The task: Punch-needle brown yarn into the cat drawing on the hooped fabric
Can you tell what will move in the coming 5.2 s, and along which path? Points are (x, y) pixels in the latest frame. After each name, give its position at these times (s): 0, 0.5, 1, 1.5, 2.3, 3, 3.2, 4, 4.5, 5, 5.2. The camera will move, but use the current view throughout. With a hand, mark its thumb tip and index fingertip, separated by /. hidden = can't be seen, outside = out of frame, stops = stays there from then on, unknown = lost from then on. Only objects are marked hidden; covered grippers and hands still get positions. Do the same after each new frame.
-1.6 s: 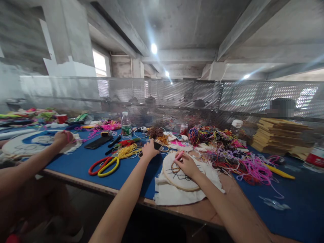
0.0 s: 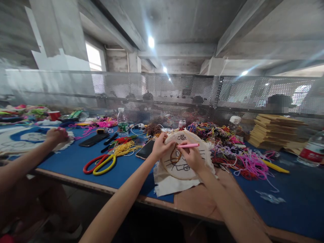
pink punch needle: (188, 146) (190, 145) (191, 144) (191, 144) (183, 147) (190, 145) (189, 144) (182, 148) (181, 146) (183, 149) (185, 147)

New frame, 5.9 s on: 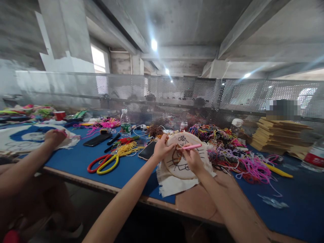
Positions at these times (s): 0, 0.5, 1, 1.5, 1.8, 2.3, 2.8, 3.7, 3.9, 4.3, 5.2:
pink punch needle: (191, 147) (193, 146) (192, 146) (181, 155) (186, 152) (190, 148) (192, 149) (183, 152) (182, 151) (180, 153) (191, 151)
right hand: (182, 149)/(181, 150) (184, 148)/(183, 149) (182, 148)/(183, 150) (177, 153)/(176, 155) (179, 152)/(178, 154) (181, 149)/(181, 152) (182, 149)/(182, 151) (177, 152)/(176, 154) (177, 152)/(175, 152) (177, 153)/(174, 153) (180, 150)/(180, 152)

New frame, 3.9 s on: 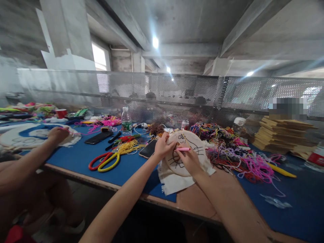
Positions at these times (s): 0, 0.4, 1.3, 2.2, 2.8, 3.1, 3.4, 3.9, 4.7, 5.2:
pink punch needle: (183, 149) (181, 152) (192, 149) (193, 147) (193, 148) (186, 151) (181, 154) (188, 150) (191, 148) (188, 149)
right hand: (177, 150)/(176, 151) (178, 151)/(175, 151) (181, 148)/(181, 150) (182, 148)/(183, 150) (182, 148)/(182, 150) (178, 151)/(178, 153) (177, 152)/(174, 154) (179, 151)/(180, 152) (181, 149)/(182, 151) (179, 150)/(179, 152)

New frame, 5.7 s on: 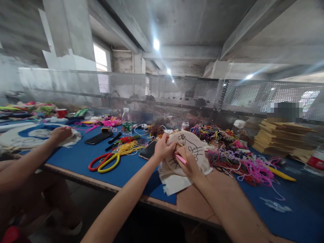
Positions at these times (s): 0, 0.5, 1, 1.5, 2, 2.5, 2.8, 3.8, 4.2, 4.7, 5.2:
pink punch needle: (181, 159) (187, 156) (188, 157) (189, 156) (190, 157) (183, 158) (180, 159) (186, 157) (186, 157) (181, 159) (186, 157)
left hand: (176, 142)/(171, 140) (175, 142)/(170, 140) (175, 142)/(170, 140) (175, 142)/(170, 140) (175, 142)/(170, 139) (175, 142)/(170, 139) (174, 142)/(170, 140) (112, 165)/(109, 159) (174, 142)/(169, 140) stops

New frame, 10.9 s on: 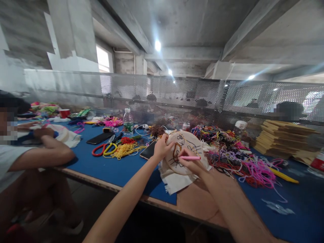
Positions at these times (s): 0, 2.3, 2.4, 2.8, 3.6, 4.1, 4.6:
pink punch needle: hidden hidden (186, 158) (185, 151) (188, 149) (179, 157) (187, 148)
left hand: (174, 142)/(170, 140) (174, 141)/(170, 140) (174, 140)/(171, 140) (176, 140)/(175, 143) stops

